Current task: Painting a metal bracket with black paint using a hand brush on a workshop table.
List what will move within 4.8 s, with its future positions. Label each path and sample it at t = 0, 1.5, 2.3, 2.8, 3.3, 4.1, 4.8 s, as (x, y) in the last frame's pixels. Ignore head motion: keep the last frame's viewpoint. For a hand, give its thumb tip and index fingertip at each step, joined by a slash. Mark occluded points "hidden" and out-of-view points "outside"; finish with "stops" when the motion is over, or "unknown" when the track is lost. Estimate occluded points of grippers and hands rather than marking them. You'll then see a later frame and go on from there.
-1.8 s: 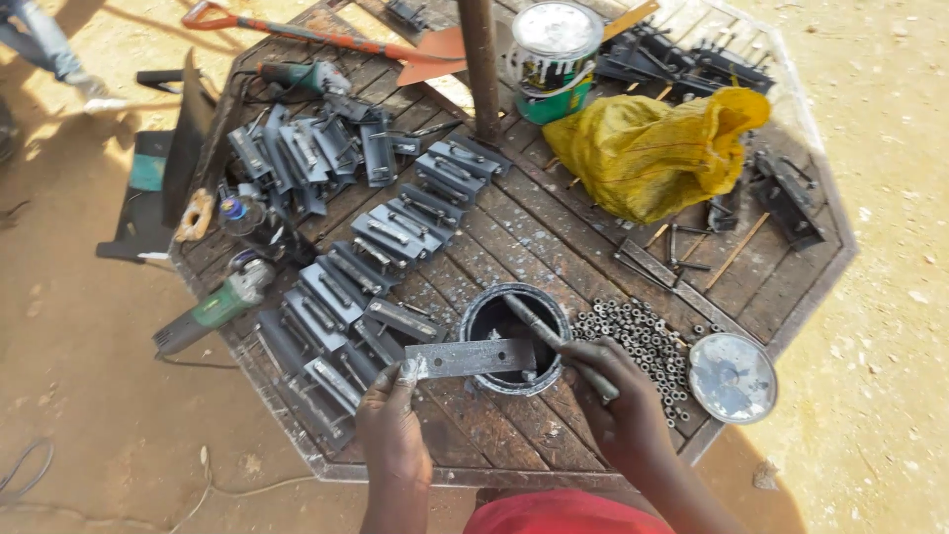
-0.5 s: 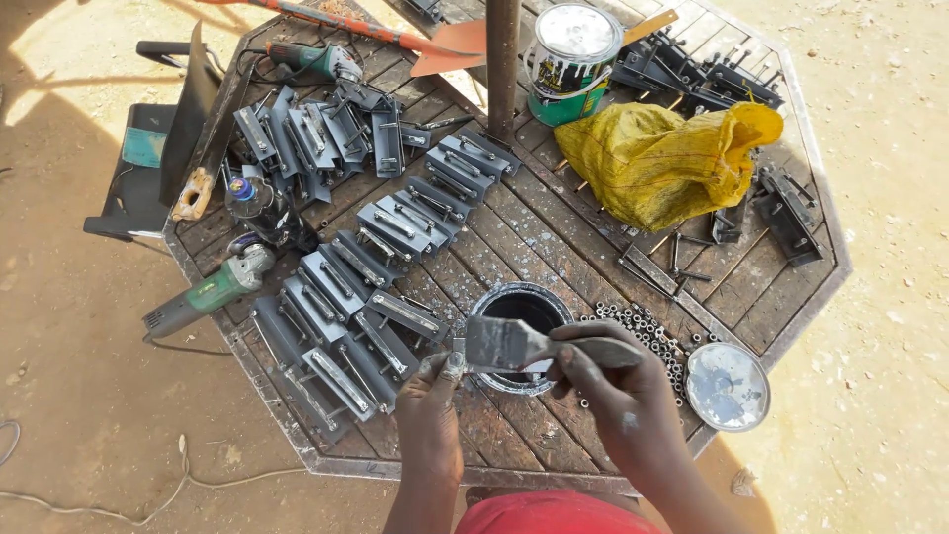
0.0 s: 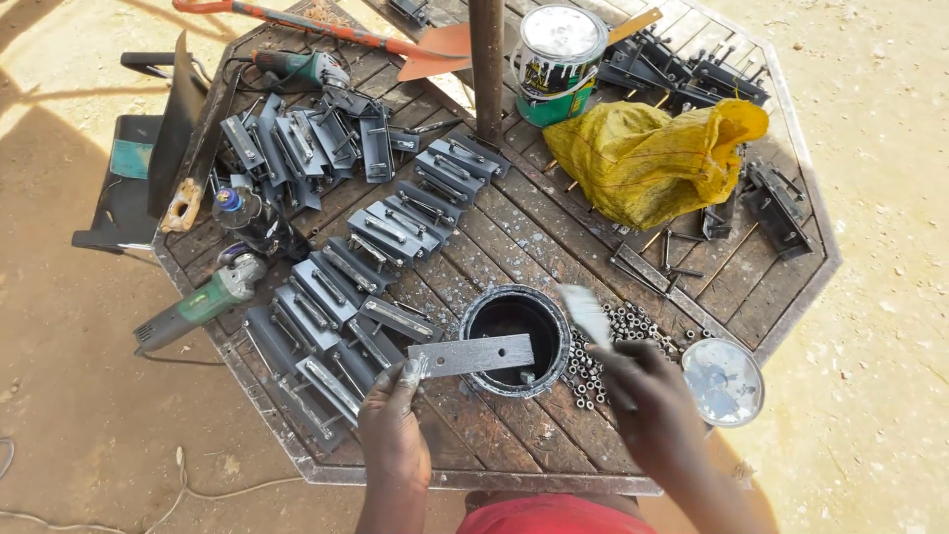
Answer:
grey metal angle bracket with holes: (472, 356) (577, 328) (615, 286) (617, 294) (619, 297) (615, 296) (637, 299)
paint-covered hand brush: (599, 341) (592, 308) stops
square metal U-bolt: (678, 258) (679, 243) (681, 275) (647, 290) (646, 292) (637, 300) (635, 312)
left hand: (412, 373)/(408, 362) (524, 333)/(523, 334) (573, 274)/(572, 265) (575, 275)/(580, 275) (577, 279)/(583, 281) (578, 285)/(582, 282) (604, 289)/(606, 286)
right hand: (606, 382)/(592, 348) (665, 254)/(679, 254) (719, 272)/(713, 273) (687, 289)/(688, 299) (684, 296)/(685, 307) (676, 304)/(680, 320) (665, 311)/(674, 285)

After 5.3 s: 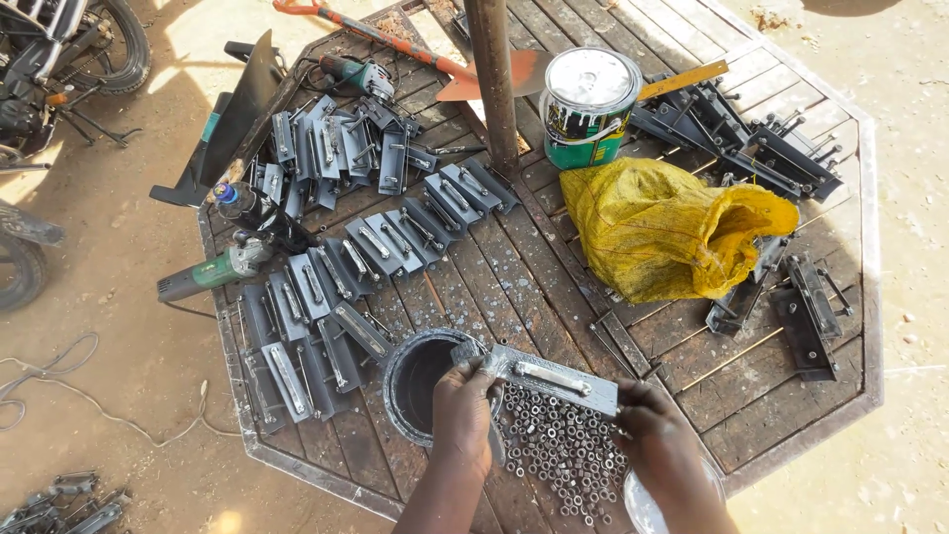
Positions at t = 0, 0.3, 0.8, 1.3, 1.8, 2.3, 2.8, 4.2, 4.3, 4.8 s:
grey metal angle bracket with holes: (552, 381) (557, 360) (602, 368) (590, 373) (570, 393) (435, 429) (358, 444) (389, 408) (406, 400) (415, 387)
paint-covered hand brush: (476, 374) (476, 374) (476, 374) (476, 374) (476, 374) (476, 374) (453, 401) (406, 346) (432, 328) (432, 347)
square metal U-bolt: (552, 380) (554, 357) (598, 365) (574, 371) (549, 378) (443, 416) hidden hidden hidden hidden
left hand: (492, 375)/(496, 361) (493, 368)/(497, 361) (603, 392)/(587, 394) (598, 387)/(606, 412) (570, 418)/(536, 408) (442, 473)/(390, 399) (360, 490)/(333, 426) (333, 422)/(397, 388) (346, 424)/(401, 396) (363, 416)/(411, 389)
right hand: (620, 417)/(610, 392) (579, 404)/(569, 388) (605, 393)/(591, 394) (584, 409)/(572, 406) (580, 472)/(567, 464) (536, 430)/(531, 427) (481, 437)/(498, 416) (434, 324)/(455, 336) (448, 313)/(471, 324) (456, 326)/(472, 342)

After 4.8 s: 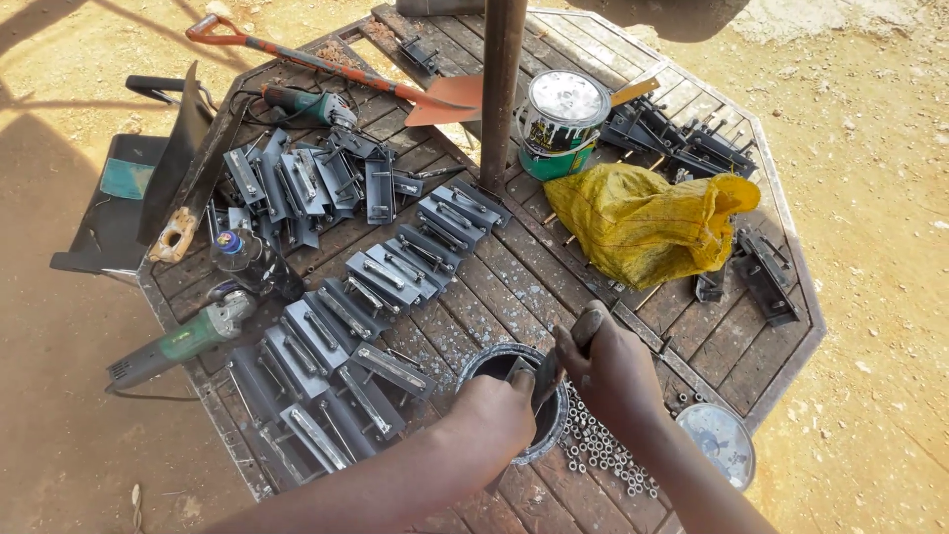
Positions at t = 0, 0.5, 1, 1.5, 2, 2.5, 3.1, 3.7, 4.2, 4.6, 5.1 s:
grey metal angle bracket with holes: (519, 403) (533, 438) (469, 416) (474, 413) (482, 387) (510, 389) (453, 434) (489, 412) (519, 410) (508, 406) (511, 406)
paint-covered hand brush: (566, 353) (632, 326) (615, 346) (612, 356) (609, 376) (649, 367) (697, 392) (544, 385) stops
square metal U-bolt: hidden (526, 424) (482, 406) (491, 403) (500, 373) (529, 371) (476, 421) (491, 407) (504, 395) (515, 385) (523, 392)
square metal U-bolt: (638, 328) (638, 328) (638, 328) (638, 328) (638, 328) (638, 328) (638, 328) (638, 328) (630, 323) (608, 324) (565, 396)
left hand: (478, 447)/(510, 408) (521, 480)/(521, 392) (449, 438)/(447, 421) (428, 422)/(407, 404) (453, 389)/(474, 397) (489, 388)/(508, 407) (441, 424)/(422, 452) (422, 421)/(489, 453) (445, 423)/(526, 451) (430, 411)/(492, 458) (433, 399)/(514, 453)
right hand: (563, 332)/(583, 343) (636, 315)/(641, 334) (647, 335)/(644, 350) (635, 348)/(634, 359) (638, 364)/(634, 377) (676, 361)/(668, 375) (715, 391)/(699, 388) (621, 428)/(584, 391) (646, 343)/(640, 344) (618, 375)/(606, 374) (592, 440)/(573, 417)

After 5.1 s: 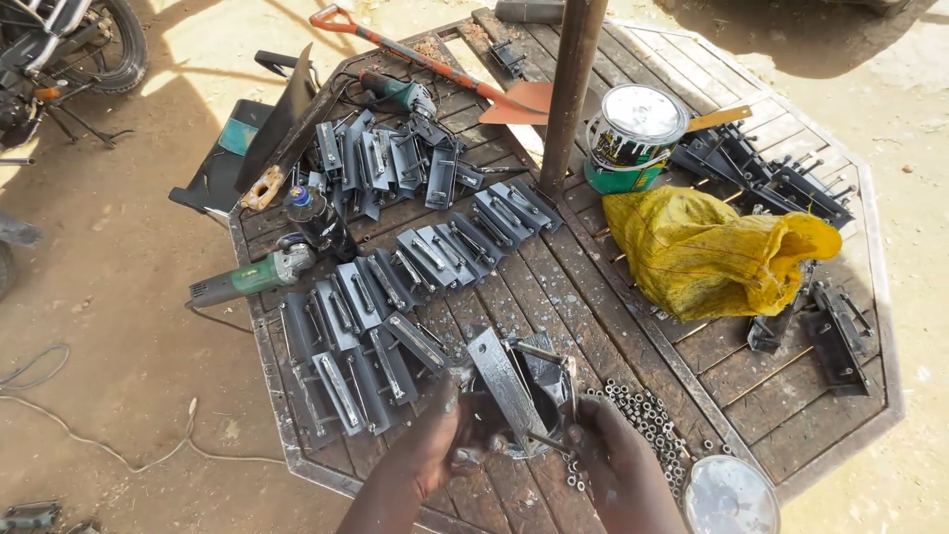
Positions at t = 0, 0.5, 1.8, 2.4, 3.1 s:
grey metal angle bracket with holes: (507, 389) (514, 391) (516, 416) (462, 342) (449, 320)
square metal U-bolt: (522, 378) (528, 384) (537, 407) (477, 332) (459, 312)
square metal U-bolt: (565, 395) (544, 404) (505, 415) (444, 326) (440, 307)
left hand: (435, 363)/(500, 433) (449, 360)/(506, 430) (459, 399)/(522, 458) (421, 333)/(469, 384) (470, 383)/(460, 405)
right hand: (580, 441)/(566, 415) (565, 446)/(553, 419) (519, 459)/(532, 417) (479, 366)/(499, 345) (455, 330)/(469, 325)

